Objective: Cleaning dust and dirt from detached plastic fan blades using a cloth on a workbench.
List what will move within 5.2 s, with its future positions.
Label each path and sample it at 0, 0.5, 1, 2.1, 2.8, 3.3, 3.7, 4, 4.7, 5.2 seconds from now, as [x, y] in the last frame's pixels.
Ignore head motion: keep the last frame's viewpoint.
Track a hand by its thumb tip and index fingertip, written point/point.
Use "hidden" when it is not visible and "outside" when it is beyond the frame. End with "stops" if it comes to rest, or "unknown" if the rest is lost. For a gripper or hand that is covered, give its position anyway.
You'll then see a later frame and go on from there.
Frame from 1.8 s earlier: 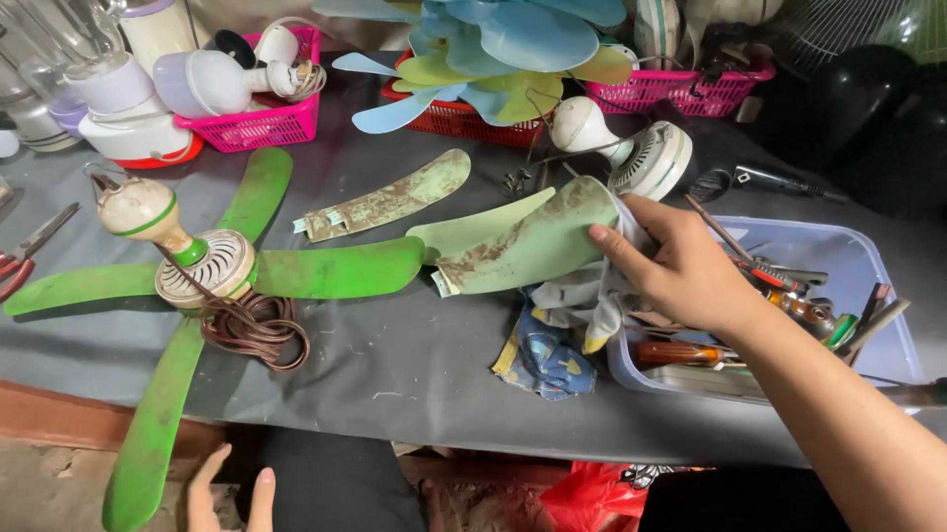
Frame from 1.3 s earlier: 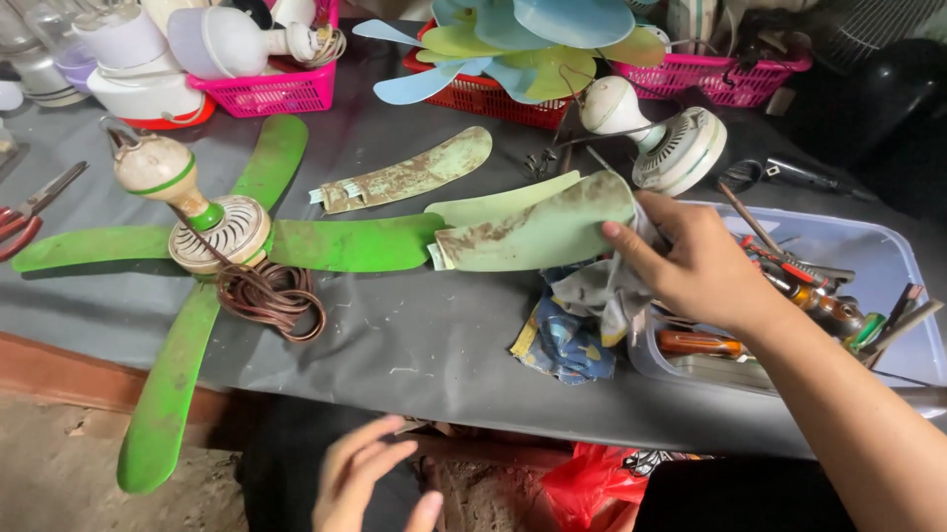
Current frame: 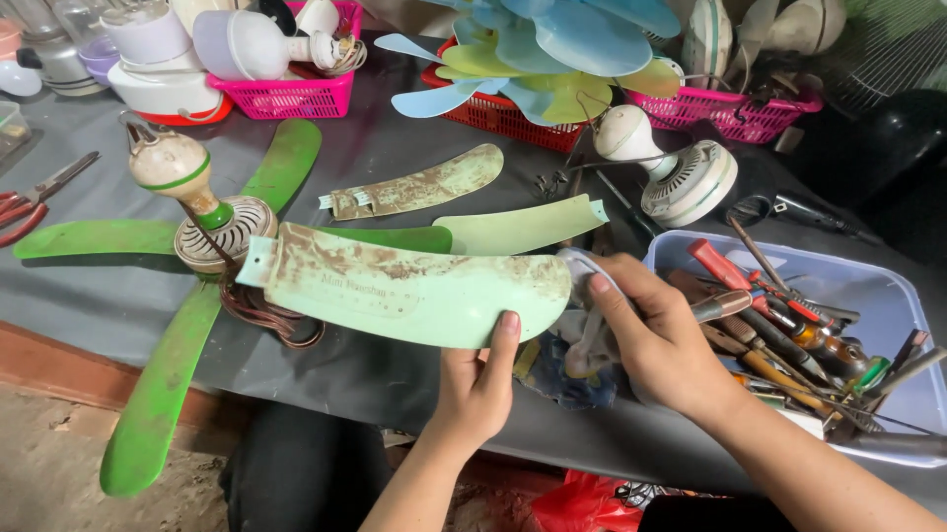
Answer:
pale green plastic fan blade: [411, 293] [430, 276] [441, 261] [442, 266] [490, 280] [428, 267] [405, 275] [401, 269] [399, 284] [396, 278]
grey and blue patterned cloth: [579, 340] [567, 316] [555, 323] [555, 326] [572, 305] [562, 314] [553, 316] [551, 309] [558, 324] [554, 307]
left hand: [514, 324]/[512, 275] [522, 324]/[544, 363] [510, 324]/[525, 364] [508, 316]/[530, 362] [549, 343]/[564, 390] [494, 324]/[516, 355] [496, 324]/[516, 349] [485, 320]/[510, 340] [501, 319]/[526, 344] [492, 318]/[502, 320]
right hand: [595, 280]/[564, 273] [568, 309]/[574, 308] [538, 349]/[529, 341] [542, 337]/[532, 333] [562, 310]/[552, 301] [520, 355]/[536, 358] [522, 345]/[536, 347] [523, 339]/[529, 338] [543, 312]/[551, 316] [521, 341]/[536, 345]

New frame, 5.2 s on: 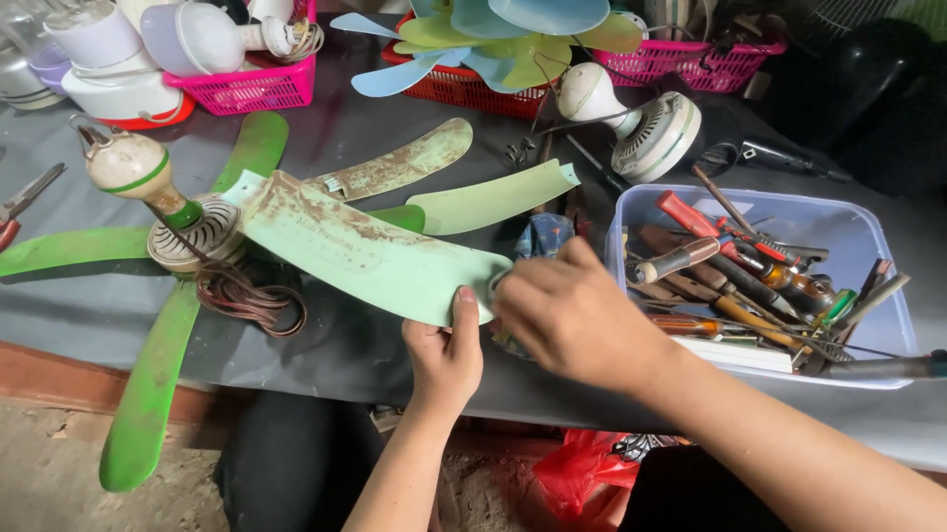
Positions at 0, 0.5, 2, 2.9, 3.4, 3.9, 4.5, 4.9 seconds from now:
pale green plastic fan blade: [370, 259] [372, 253] [484, 210] [480, 255] [475, 258] [472, 261] [481, 266] [485, 269]
grey and blue patterned cloth: [525, 273] [533, 272] [553, 304] [494, 319] [500, 305] [536, 282] [553, 262] [557, 266]
left hand: [467, 290]/[479, 292] [470, 295]/[496, 320] [485, 261]/[493, 231] [417, 262]/[494, 291] [411, 259]/[493, 292] [418, 259]/[494, 278] [427, 263]/[510, 289] [433, 263]/[512, 278]
right hand: [496, 309]/[512, 312] [504, 311]/[521, 321] [536, 283]/[535, 275] [532, 318]/[486, 332] [537, 319]/[477, 322] [568, 287]/[515, 255] [580, 245]/[543, 208] [590, 232]/[548, 196]

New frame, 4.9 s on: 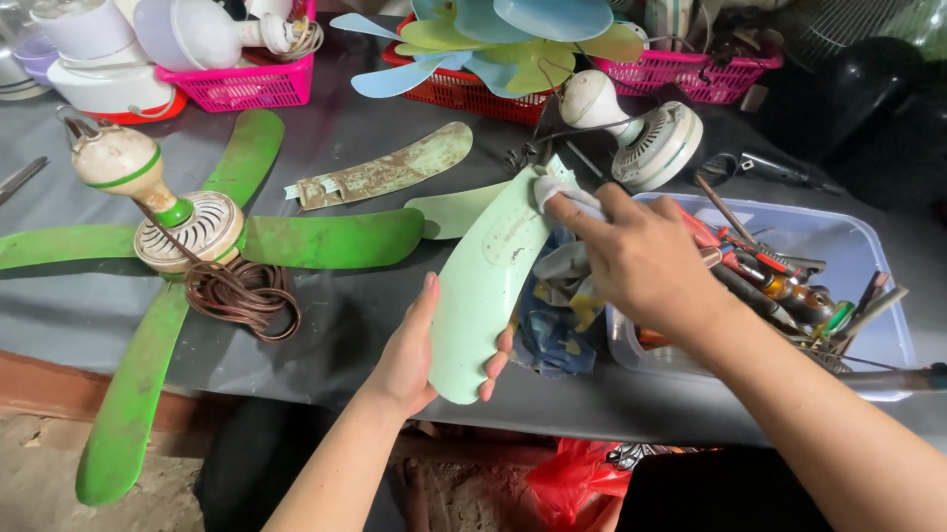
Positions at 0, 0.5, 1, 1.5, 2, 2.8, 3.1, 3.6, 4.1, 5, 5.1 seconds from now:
pale green plastic fan blade: [488, 276] [486, 262] [481, 255] [496, 264] [463, 241] [533, 372] [534, 371] [471, 203] [523, 217] [527, 229] [521, 230]
grey and blue patterned cloth: [561, 273] [541, 281] [571, 267] [568, 266] [549, 277] [549, 278] [582, 261] [644, 236] [471, 301] [476, 284] [518, 265]
left hand: [436, 269]/[515, 285] [428, 271]/[507, 283] [422, 261]/[500, 287] [441, 272]/[513, 286] [411, 271]/[490, 257] [421, 300]/[464, 350] [413, 297]/[434, 344] [441, 290]/[426, 278] [481, 325]/[458, 318] [488, 322]/[470, 317] [491, 318]/[463, 325]
right hand: [595, 240]/[553, 202] [560, 277]/[514, 247] [622, 233]/[585, 195] [602, 226]/[558, 196] [565, 260]/[543, 205] [549, 327]/[547, 352] [603, 204]/[585, 211] [732, 129]/[722, 110] [501, 332]/[447, 303] [493, 333]/[452, 283] [534, 283]/[493, 239]

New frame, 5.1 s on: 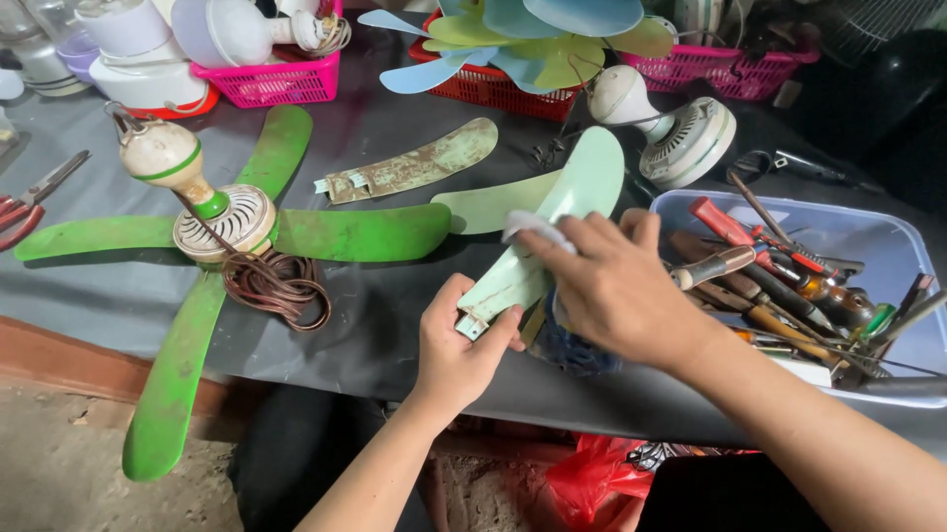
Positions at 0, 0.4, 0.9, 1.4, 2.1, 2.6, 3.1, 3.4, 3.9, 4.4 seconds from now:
pale green plastic fan blade: [550, 225] [554, 214] [538, 235] [557, 247] [553, 259] [557, 265] [578, 275] [535, 340] [505, 336] [497, 329]
grey and blue patterned cloth: [547, 259] [511, 272] [575, 271] [608, 270] [578, 282] [608, 281] [653, 281] [617, 296] [526, 298] [545, 286]
left hand: [519, 311]/[490, 318] [508, 309]/[477, 315] [504, 306]/[471, 314] [512, 311]/[476, 318] [517, 317]/[494, 319] [513, 319]/[493, 319] [413, 290]/[514, 282] [530, 353]/[562, 284] [550, 379]/[516, 253] [535, 389]/[517, 265]
right hand: [563, 278]/[523, 232] [541, 312]/[490, 271] [598, 253]/[547, 209] [641, 211]/[606, 175] [602, 270]/[554, 235] [641, 231]/[611, 194] [676, 178]/[641, 198] [591, 250]/[570, 243] [529, 326]/[509, 318] [549, 284]/[523, 278]

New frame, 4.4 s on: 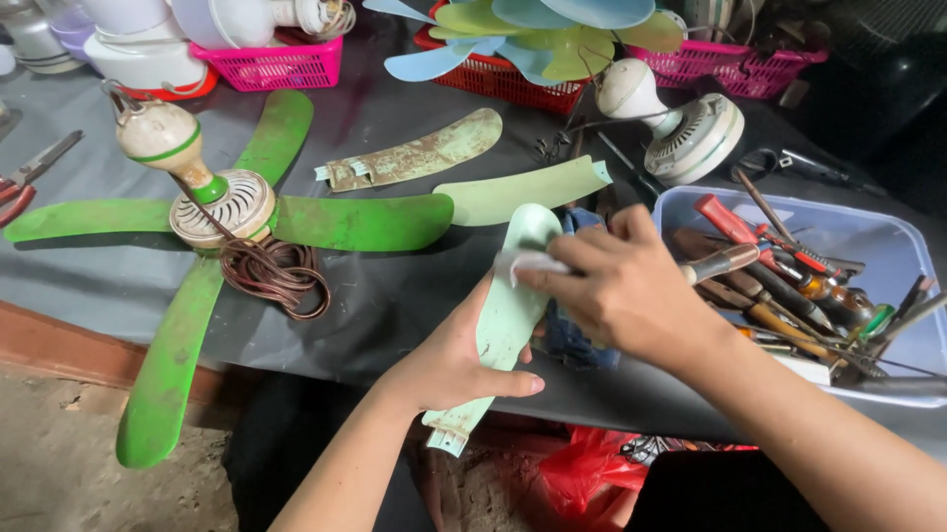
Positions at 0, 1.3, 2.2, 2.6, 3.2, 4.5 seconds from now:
pale green plastic fan blade: [500, 325] [503, 327] [507, 329] [505, 332] [482, 306] [500, 334]
grey and blue patterned cloth: [550, 284] [571, 289] [572, 281] [578, 283] [573, 310] [556, 273]
left hand: [537, 387]/[522, 261] [535, 395]/[539, 283] [516, 398]/[540, 268] [412, 282]/[524, 253] [401, 268]/[504, 256] [455, 285]/[556, 309]
right hand: [554, 281]/[528, 275] [562, 255]/[536, 242] [574, 260]/[539, 242] [563, 258]/[543, 240] [525, 396]/[478, 389] [555, 332]/[537, 261]

